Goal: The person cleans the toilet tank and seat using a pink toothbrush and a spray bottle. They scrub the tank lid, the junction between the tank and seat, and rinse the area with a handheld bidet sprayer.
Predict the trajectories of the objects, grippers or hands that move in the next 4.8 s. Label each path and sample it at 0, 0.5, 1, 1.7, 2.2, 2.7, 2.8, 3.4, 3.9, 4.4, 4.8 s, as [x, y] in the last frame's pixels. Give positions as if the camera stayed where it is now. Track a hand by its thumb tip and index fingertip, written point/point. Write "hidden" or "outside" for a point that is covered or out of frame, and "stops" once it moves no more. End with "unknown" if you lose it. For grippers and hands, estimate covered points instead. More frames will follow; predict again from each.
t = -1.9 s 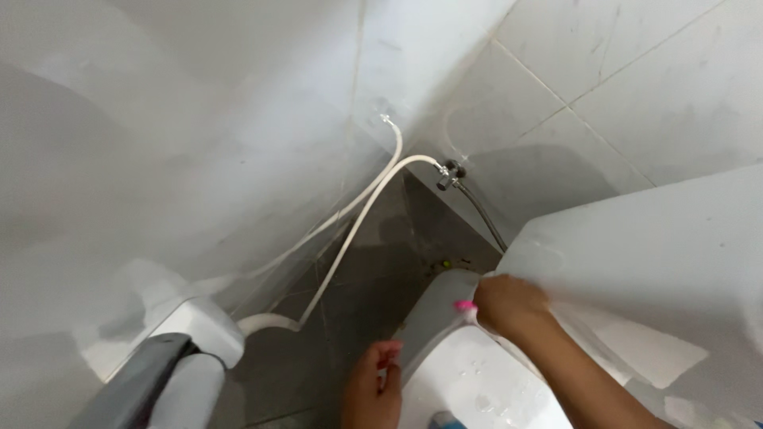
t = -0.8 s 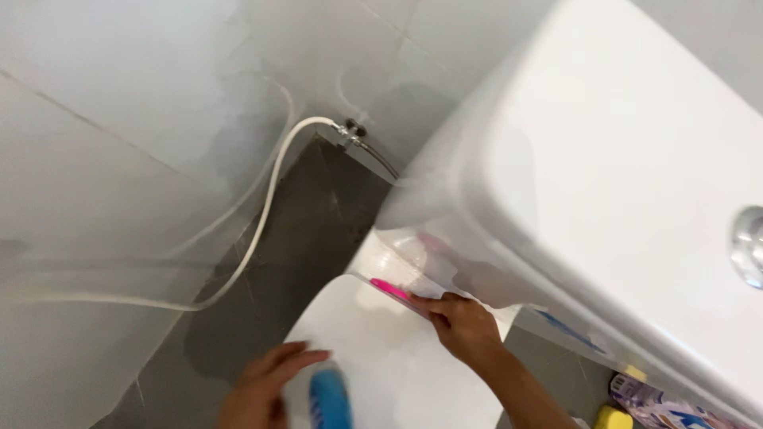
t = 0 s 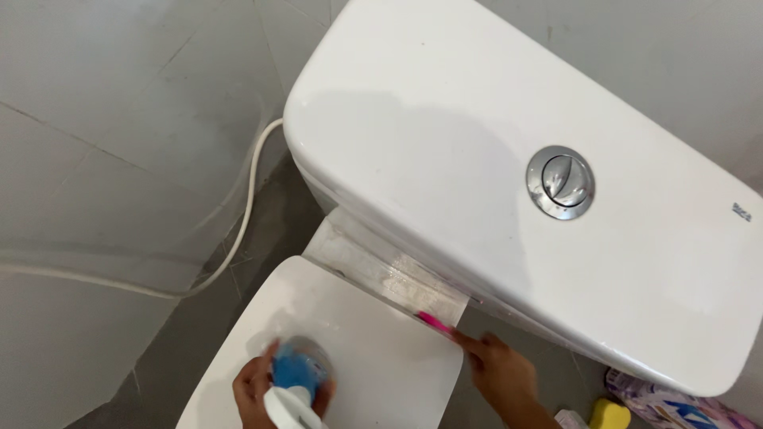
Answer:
pink toothbrush: [441, 327] [453, 321] [423, 302] [413, 334] [362, 322] [347, 348] [346, 343] [354, 346] [389, 369] [405, 384] [401, 378]
blue spray bottle with white trigger: [294, 381] [319, 384] [298, 394] stops
white handheld bidet sprayer: outside outside outside outside [50, 259] [264, 249] [272, 257] [266, 262] [288, 290] [242, 259] [235, 237]
left hand: [311, 384]/[295, 342] [311, 414]/[316, 359] [153, 404]/[94, 367] outside [151, 255]/[72, 206] [277, 269]/[252, 223] [279, 273]/[258, 235] [275, 277]/[247, 232] [282, 309]/[275, 279] [246, 271]/[231, 249] [235, 256]/[214, 229]
right hand: [470, 352]/[452, 329] [478, 351]/[463, 325] [442, 323]/[431, 303] [430, 343]/[425, 325] [382, 339]/[374, 327] [365, 353]/[335, 352] [361, 342]/[334, 349] [364, 339]/[339, 344] [400, 368]/[380, 372] [418, 395]/[396, 394] [412, 380]/[390, 384]

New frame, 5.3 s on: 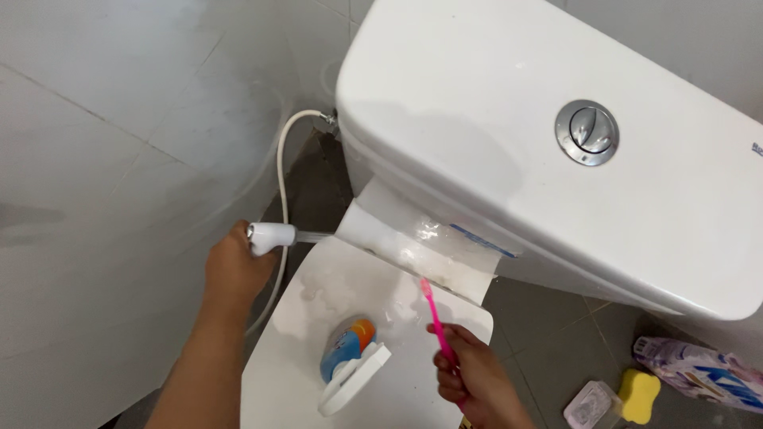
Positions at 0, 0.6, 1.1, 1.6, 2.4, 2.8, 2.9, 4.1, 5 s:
pink toothbrush: [441, 336] [491, 351] [499, 353] [474, 369] [403, 297] [407, 290] [406, 284] [470, 272] [411, 288]
white handheld bidet sprayer: [269, 236] [355, 228] [372, 227] [309, 226] [353, 247] [350, 242] [354, 242] [368, 261] [324, 249]
left hand: [275, 251]/[255, 232] [341, 243]/[335, 216] [358, 240]/[353, 213] [307, 240]/[293, 214] [347, 260]/[334, 239] [345, 256]/[330, 236] [348, 259]/[333, 240] [363, 281]/[355, 248] [317, 262]/[301, 243]
right hand: [449, 334]/[430, 333] [501, 354]/[484, 352] [508, 359]/[492, 353] [480, 376]/[469, 367] [413, 297]/[402, 284] [421, 300]/[411, 285] [419, 291]/[409, 275] [485, 291]/[477, 277] [424, 294]/[414, 286]

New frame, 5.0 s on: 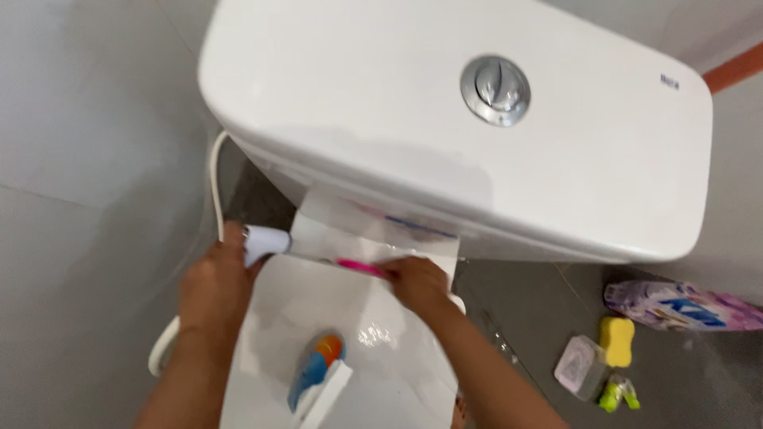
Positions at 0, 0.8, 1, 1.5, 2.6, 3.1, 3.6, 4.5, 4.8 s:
pink toothbrush: [370, 269] [323, 229] [317, 228] [436, 256] [429, 271] [427, 251] [308, 102] [319, 159] [488, 209]
white handheld bidet sprayer: [265, 242] [250, 225] [251, 216] [235, 217] [237, 221] [23, 129] outside [30, 95] [230, 139]
left hand: [259, 258]/[237, 239] [250, 239]/[222, 215] [249, 228]/[220, 206] [236, 236]/[202, 212] [226, 255]/[164, 197] [17, 177]/outside outside [49, 172]/outside [215, 205]/[148, 109]
right hand: [384, 274]/[373, 267] [352, 259]/[331, 235] [347, 251]/[323, 228] [457, 290]/[439, 263] [446, 306]/[448, 281] [433, 254]/[434, 215] [338, 179]/[307, 130] [393, 206]/[360, 157] [494, 268]/[481, 221]

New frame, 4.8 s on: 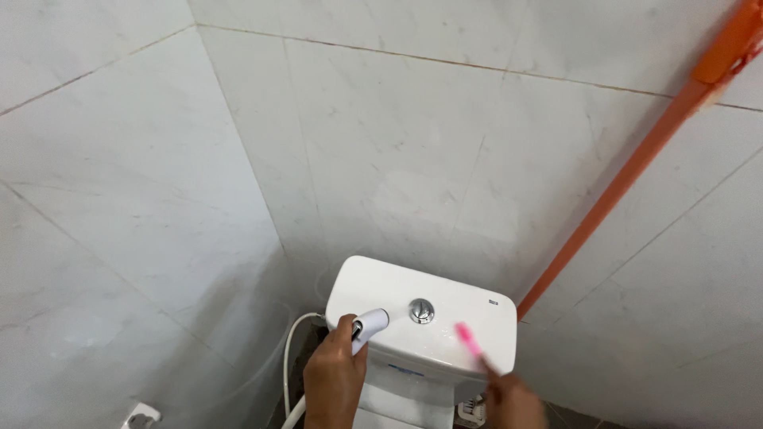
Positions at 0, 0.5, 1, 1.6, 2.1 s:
pink toothbrush: [476, 349] [446, 318] [449, 319] [442, 312] [426, 333]
right hand: [485, 384]/[473, 356] [458, 346]/[450, 326] [463, 356]/[453, 328] [456, 341]/[448, 321] [447, 369]/[435, 338]

